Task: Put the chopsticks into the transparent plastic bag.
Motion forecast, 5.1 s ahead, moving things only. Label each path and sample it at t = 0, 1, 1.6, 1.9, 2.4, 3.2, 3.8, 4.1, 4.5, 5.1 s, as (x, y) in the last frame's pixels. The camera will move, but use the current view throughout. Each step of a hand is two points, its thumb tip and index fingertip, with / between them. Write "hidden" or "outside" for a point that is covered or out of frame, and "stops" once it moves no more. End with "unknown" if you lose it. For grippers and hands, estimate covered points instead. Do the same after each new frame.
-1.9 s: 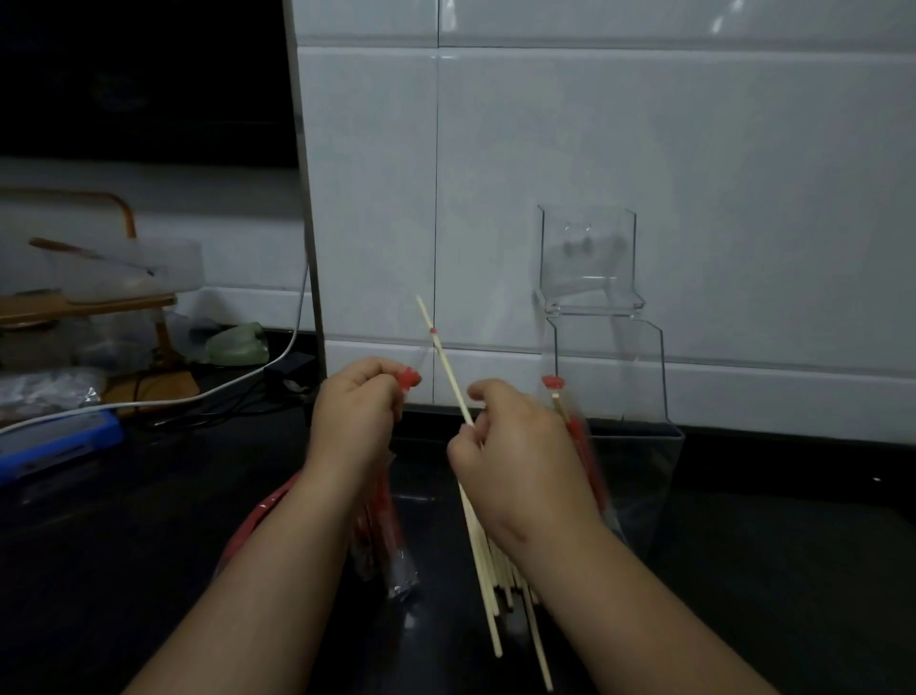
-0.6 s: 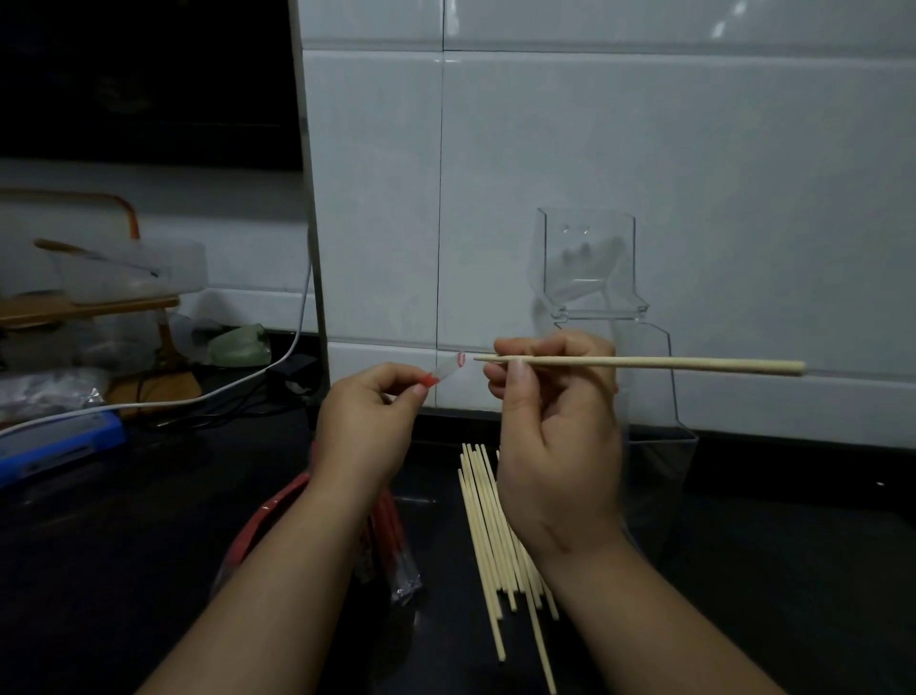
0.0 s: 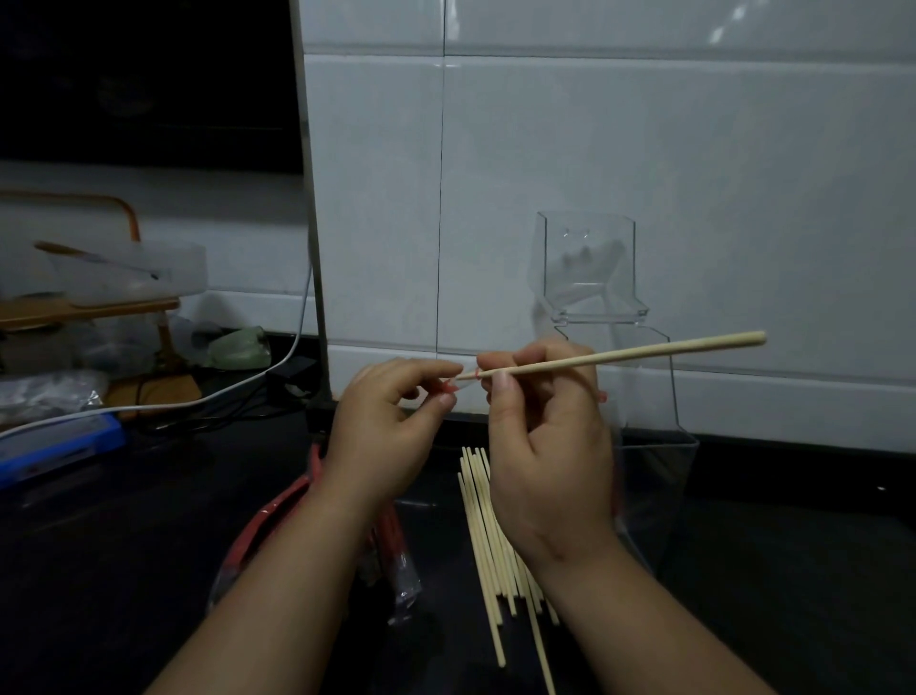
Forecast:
wooden chopstick: (608, 355) (463, 387) (428, 376) (407, 369) (397, 359) (405, 402) (415, 330) (548, 222) (734, 212) (598, 466)
red and clear plastic sleeve: (434, 388) (375, 344) (379, 357) (400, 366) (393, 356) (398, 398) (405, 317) (548, 208) (742, 205) (596, 463)
left hand: (451, 389)/(466, 364) (410, 349)/(405, 343) (415, 360)/(412, 356) (432, 360)/(423, 356) (429, 362)/(429, 356) (310, 344)/(313, 335) (315, 331)/(354, 333) (366, 342)/(400, 350) (442, 365)/(452, 376) (443, 402)/(449, 408)
right hand: (499, 372)/(502, 365) (488, 390)/(482, 370) (486, 388)/(455, 374) (469, 385)/(471, 406) (482, 387)/(475, 406) (436, 430)/(447, 381) (463, 391)/(457, 387) (529, 331)/(529, 317) (649, 292)/(654, 292) (612, 325)/(612, 325)

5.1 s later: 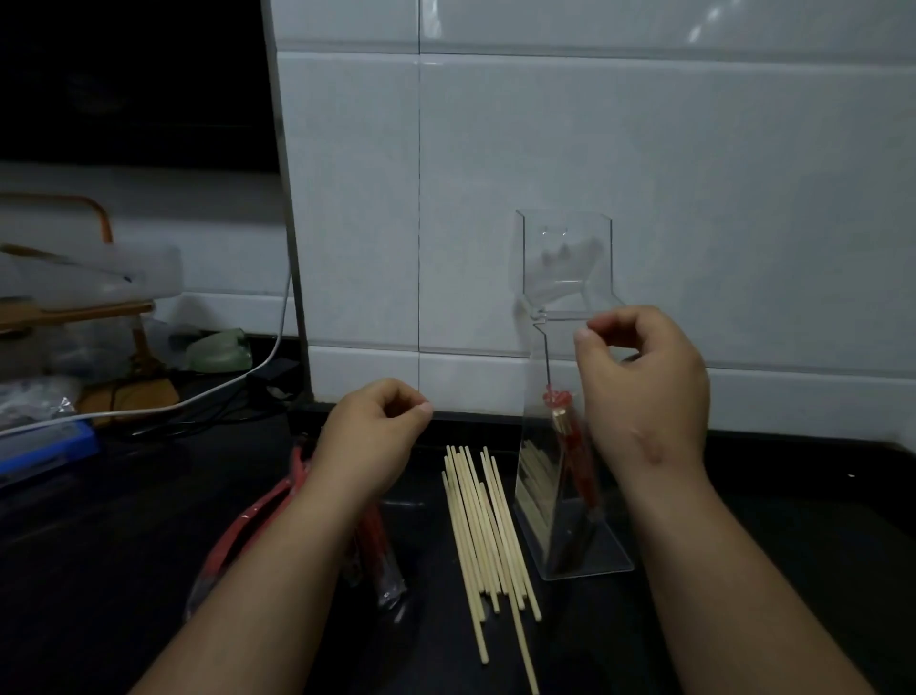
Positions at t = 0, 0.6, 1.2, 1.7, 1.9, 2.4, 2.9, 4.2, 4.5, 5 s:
wooden chopstick: hidden hidden hidden hidden (462, 570) (464, 558) (457, 515) (462, 453) (457, 464) (466, 444)
red and clear plastic sleeve: hidden hidden hidden hidden hidden (379, 526) (369, 496) (398, 424) (398, 436) (385, 434)
left hand: (425, 401)/(431, 407) (395, 412)/(409, 408) (384, 469)/(361, 455) (371, 471)/(360, 451) (372, 466)/(357, 448) (377, 469)/(362, 453) (371, 471)/(362, 451) (390, 384)/(392, 391) (384, 354)/(394, 364) (358, 345)/(355, 332)
right hand: (589, 322)/(589, 322) (437, 407)/(438, 408) (429, 509)/(439, 496) (445, 522)/(460, 510) (461, 520)/(461, 506) (441, 528)/(453, 517) (441, 486)/(440, 471) (412, 440)/(431, 431) (425, 466)/(429, 447) (432, 417)/(427, 418)

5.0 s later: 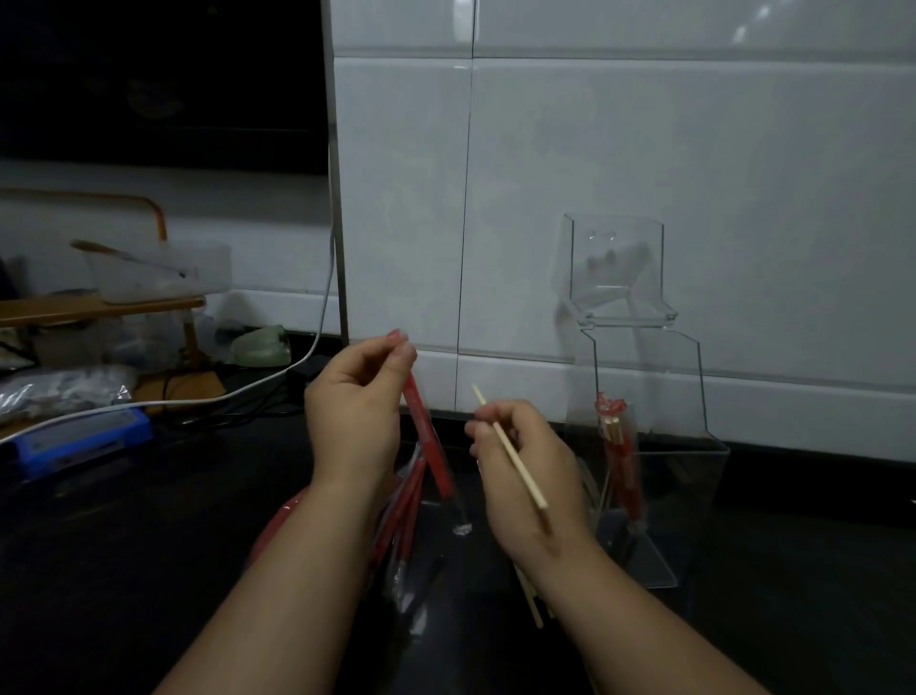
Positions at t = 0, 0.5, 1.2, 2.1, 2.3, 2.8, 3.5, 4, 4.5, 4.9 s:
wooden chopstick: (510, 449) (565, 473) (573, 453) (469, 397) (460, 388) (451, 381) (447, 360) (446, 364) (448, 360) (393, 367)
red and clear plastic sleeve: (428, 434) (423, 429) (422, 430) (383, 342) (396, 341) (405, 340) (435, 346) (433, 351) (440, 352) (393, 367)
left hand: (404, 346)/(402, 332) (432, 348)/(429, 334) (442, 360)/(445, 343) (412, 355)/(410, 338) (426, 360)/(423, 343) (434, 363)/(432, 345) (457, 371)/(456, 357) (463, 372)/(459, 359) (471, 375)/(470, 362) (372, 328)/(366, 306)
right hand: (476, 420)/(470, 421) (525, 414)/(506, 403) (520, 397)/(505, 410) (587, 430)/(511, 409) (546, 411)/(501, 400) (503, 407)/(492, 408) (486, 396)/(494, 419) (492, 399)/(501, 422) (490, 397)/(501, 418) (500, 401)/(501, 426)

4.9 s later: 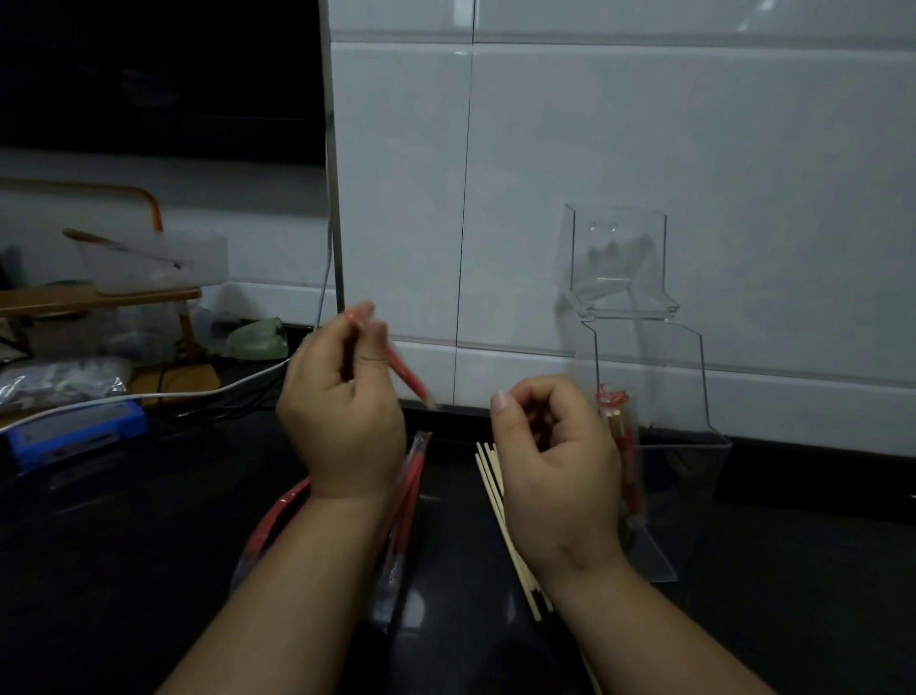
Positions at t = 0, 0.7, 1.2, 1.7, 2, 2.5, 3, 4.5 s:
wooden chopstick: (391, 358) (412, 412) (428, 404) (432, 395) (482, 300) (782, 220) (691, 251) (684, 437)
red and clear plastic sleeve: (391, 358) (409, 410) (426, 402) (430, 393) (479, 289) (789, 214) (698, 242) (688, 434)
left hand: (369, 318)/(363, 295) (337, 332)/(340, 324) (339, 328)/(352, 326) (366, 323)/(393, 337) (355, 329)/(392, 348) (364, 329)/(400, 350) (364, 329)/(400, 350) (415, 389)/(420, 389)
right hand: (499, 393)/(501, 418) (439, 445)/(450, 464) (458, 438)/(456, 456) (455, 432)/(452, 435) (502, 383)/(493, 362) (679, 286)/(695, 271) (656, 301)/(656, 294) (462, 458)/(448, 453)

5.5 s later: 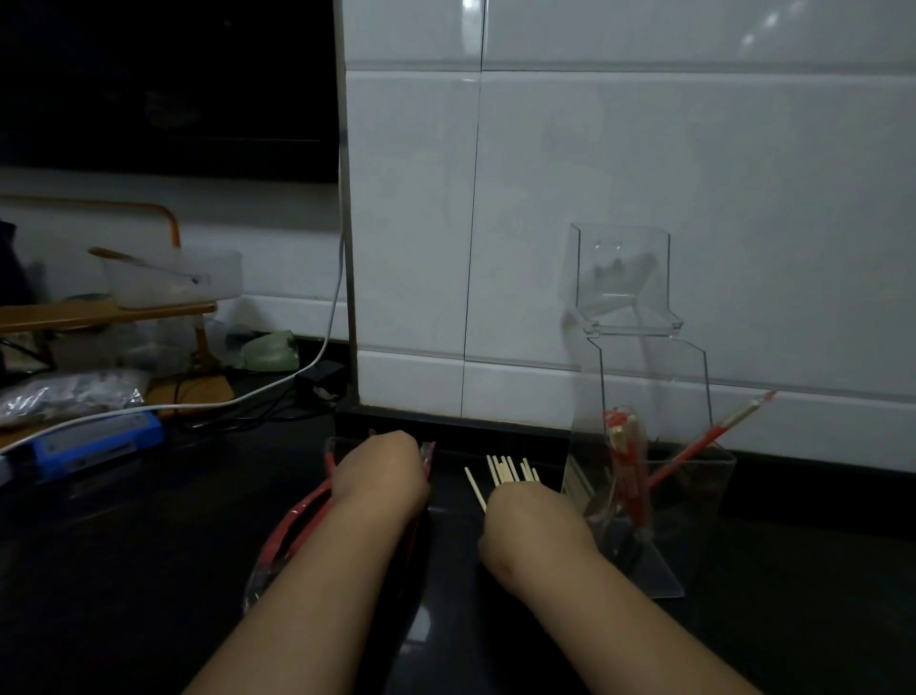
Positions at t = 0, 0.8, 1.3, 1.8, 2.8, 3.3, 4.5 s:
wooden chopstick: hidden (478, 476) (503, 461) (501, 468) (527, 420) (546, 421) (561, 437)
red and clear plastic sleeve: (408, 494) (414, 458) (456, 451) (444, 464) (404, 432) (401, 412) (406, 390)
left hand: (409, 469)/(406, 470) (411, 419)/(424, 424) (437, 410)/(446, 395) (418, 361)/(429, 371) (399, 345)/(394, 334) (415, 351)/(417, 341) (429, 369)/(435, 365)
right hand: (502, 528)/(503, 517) (491, 466)/(463, 448) (467, 437)/(481, 472) (471, 488)/(484, 488) (508, 409)/(501, 390) (524, 403)/(513, 387) (529, 406)/(514, 411)

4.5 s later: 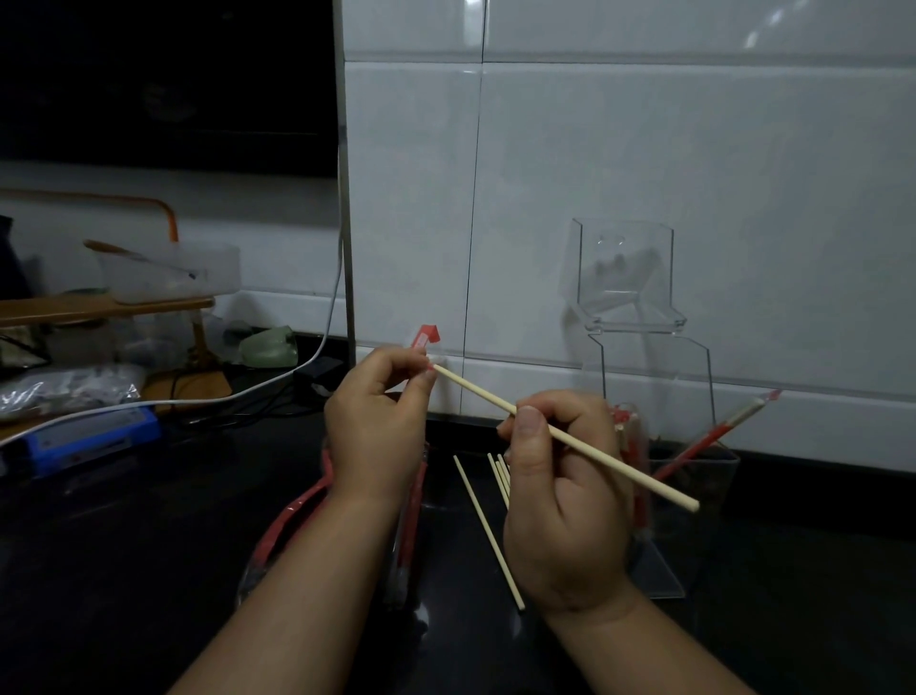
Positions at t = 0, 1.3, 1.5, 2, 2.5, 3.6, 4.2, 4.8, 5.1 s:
wooden chopstick: (561, 436) (476, 400) (471, 397) (455, 387) (439, 374) (419, 418) (416, 435) (421, 439) (426, 439)
red and clear plastic sleeve: (404, 387) (398, 369) (398, 358) (400, 354) (417, 357) (419, 418) (412, 432) (418, 435) (423, 436)
left hand: (427, 366)/(433, 362) (432, 376)/(437, 364) (440, 380)/(441, 371) (444, 376)/(445, 375) (456, 379)/(459, 375) (377, 340)/(358, 322) (345, 364)/(338, 352) (379, 362)/(363, 339) (364, 357)/(361, 339)
right hand: (529, 403)/(514, 408) (550, 405)/(509, 413) (540, 414)/(506, 392) (510, 409)/(498, 394) (488, 407)/(494, 417) (477, 430)/(481, 435) (451, 460)/(454, 475) (435, 476)/(437, 482) (439, 468)/(441, 473)

